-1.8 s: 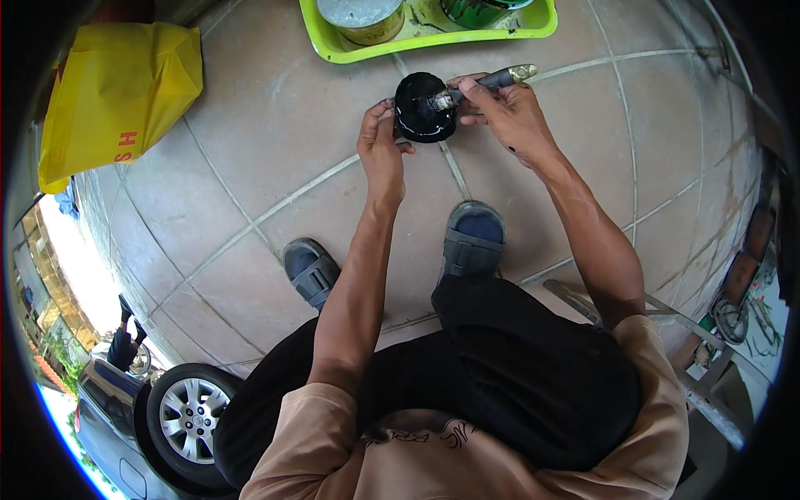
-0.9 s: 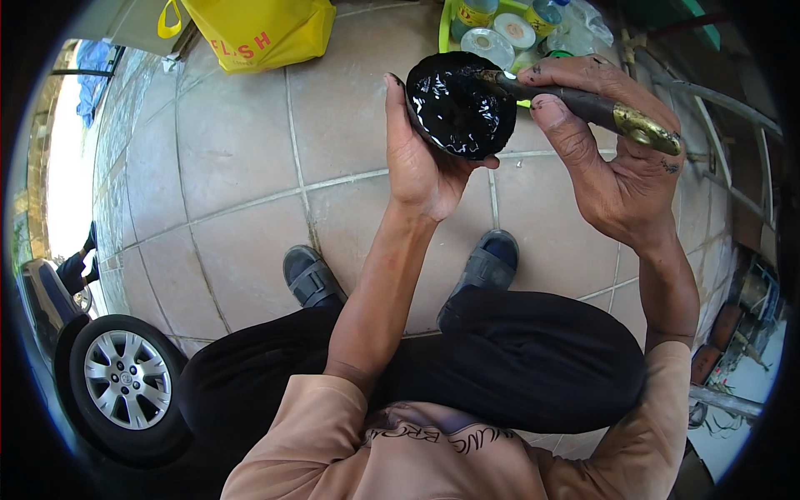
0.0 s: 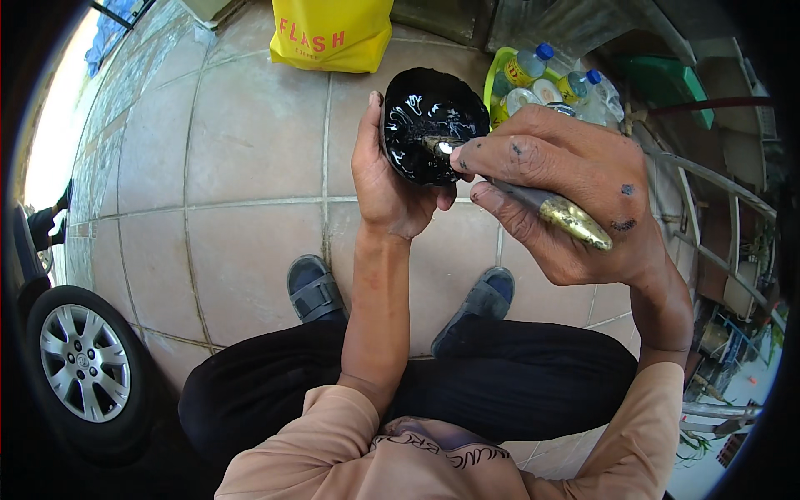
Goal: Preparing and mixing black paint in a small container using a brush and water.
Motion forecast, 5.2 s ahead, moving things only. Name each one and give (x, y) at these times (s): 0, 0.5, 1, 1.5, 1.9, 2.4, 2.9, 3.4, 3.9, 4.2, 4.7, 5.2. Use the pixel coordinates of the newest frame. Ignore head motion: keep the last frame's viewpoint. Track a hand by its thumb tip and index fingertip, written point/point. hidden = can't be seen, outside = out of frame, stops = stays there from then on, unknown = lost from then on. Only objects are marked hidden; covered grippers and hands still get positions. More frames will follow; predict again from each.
small black paint container: (434, 125) (427, 124) (440, 133) (433, 128) (440, 129) (442, 132) (422, 134) (422, 134) (419, 130) (419, 131) (415, 132) (420, 138)
paintbrush with dark, yellow-tipped handle: (506, 182) (494, 202) (510, 168) (499, 173) (541, 165) (543, 175) (534, 131) (514, 134) (471, 200) (471, 214) (520, 112) (489, 101)
left hand: (361, 96)/(438, 91) (343, 93)/(433, 86) (365, 92)/(457, 92) (357, 94)/(447, 93) (363, 92)/(452, 90) (361, 96)/(451, 96) (349, 101)/(437, 91) (343, 100)/(430, 94) (341, 102)/(424, 91) (341, 100)/(423, 92) (342, 101)/(428, 91) (353, 105)/(432, 100)
right hand: (488, 192)/(465, 165) (486, 206)/(455, 178) (489, 160)/(465, 131) (482, 172)/(461, 141) (525, 169)/(502, 135) (519, 174)/(508, 150) (507, 130)/(487, 121) (479, 143)/(467, 127) (474, 200)/(437, 172) (470, 217)/(435, 192) (495, 118)/(482, 87) (454, 112)/(458, 103)

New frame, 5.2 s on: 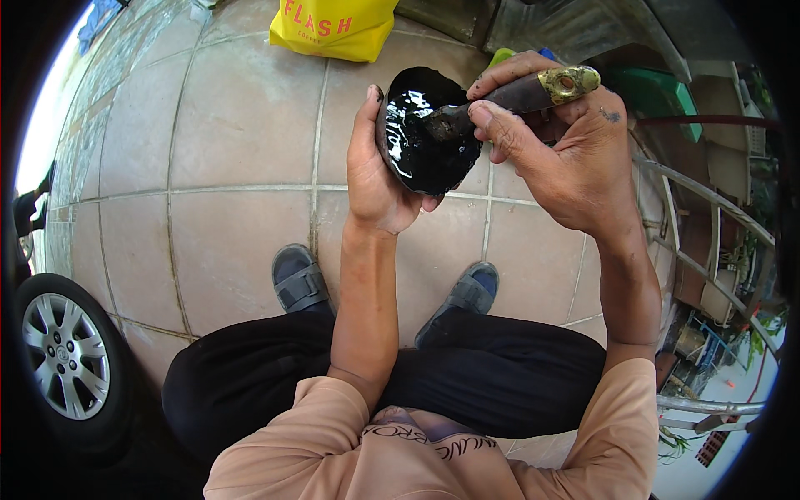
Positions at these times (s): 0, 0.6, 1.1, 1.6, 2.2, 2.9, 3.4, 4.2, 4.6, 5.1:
small black paint container: (429, 130) (420, 126) (419, 124) (427, 125) (433, 122) (438, 115) stops
paintbrush with dark, yellow-tipped handle: (510, 101) (497, 129) (523, 165) (522, 141) (515, 146) (581, 80) (626, 67) (552, 89) (551, 110) (559, 103)
left hand: (363, 91)/(443, 94) (351, 90)/(435, 89) (353, 91)/(430, 89) (363, 90)/(442, 91) (369, 86)/(448, 89) (376, 84)/(456, 92) (387, 83)/(465, 105) (380, 80)/(465, 80) (376, 82)/(461, 82) (377, 78)/(465, 110)
right hand: (476, 108)/(479, 99) (475, 136)/(467, 105) (513, 174)/(493, 142) (506, 150)/(493, 117) (517, 154)/(495, 121) (674, 87)/(628, 51) (710, 67)/(665, 38) (598, 66)/(563, 51) (582, 85)/(552, 76) (576, 84)/(558, 75)

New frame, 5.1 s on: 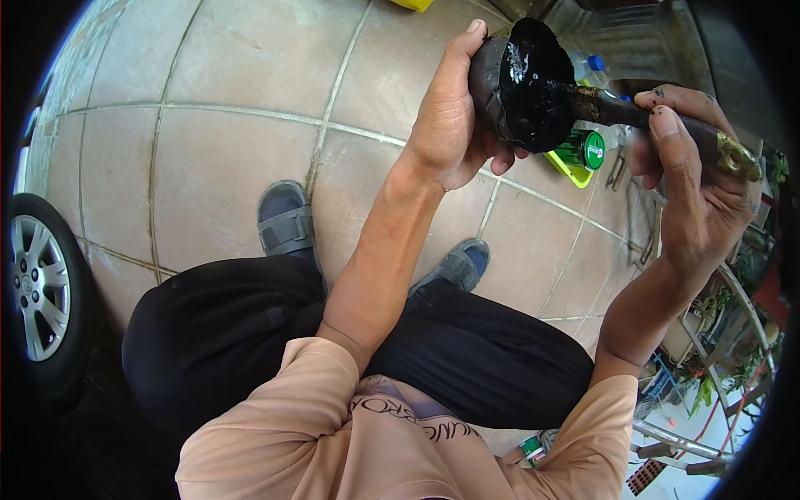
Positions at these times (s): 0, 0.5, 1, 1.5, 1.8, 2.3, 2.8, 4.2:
small black paint container: (522, 85) (526, 87) (520, 83) (510, 77) (512, 81) (501, 72) (505, 78) (510, 83)
paintbrush with dark, yellow-tipped handle: (644, 119) (655, 92) (631, 121) (642, 154) (613, 128) (637, 124) (600, 166) (638, 137)
left hand: (466, 21)/(546, 87) (466, 24)/(549, 84) (455, 21)/(540, 64) (450, 20)/(535, 58) (444, 19)/(536, 59) (436, 12)/(528, 49) (431, 16)/(526, 57) (449, 23)/(532, 57)
right hand: (665, 110)/(650, 94) (667, 93)/(651, 65) (611, 110)/(605, 75) (627, 171)/(621, 120) (599, 128)/(592, 91) (623, 124)/(619, 89) (580, 171)/(576, 128) (611, 118)/(605, 110)

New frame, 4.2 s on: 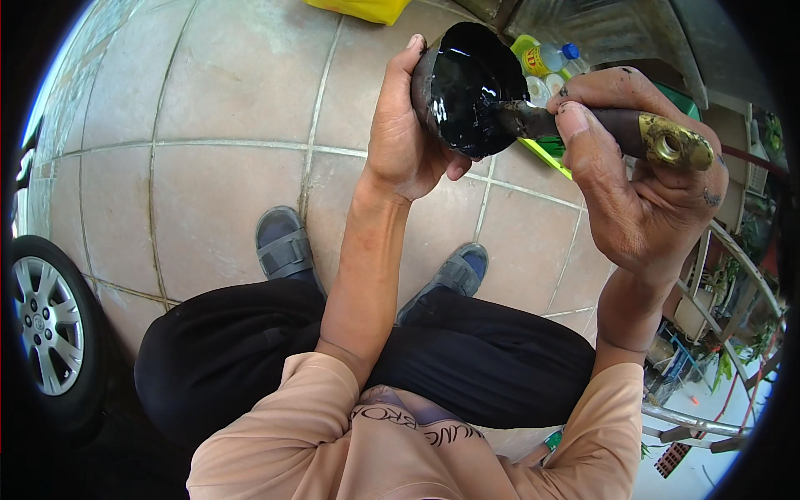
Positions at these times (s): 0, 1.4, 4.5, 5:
paintbrush with dark, yellow-tipped handle: (598, 127) (584, 86) hidden hidden
left hand: (401, 40)/(490, 60) (379, 39)/(479, 55) unknown
right hand: (565, 112)/(560, 104) (573, 84)/(570, 52) unknown

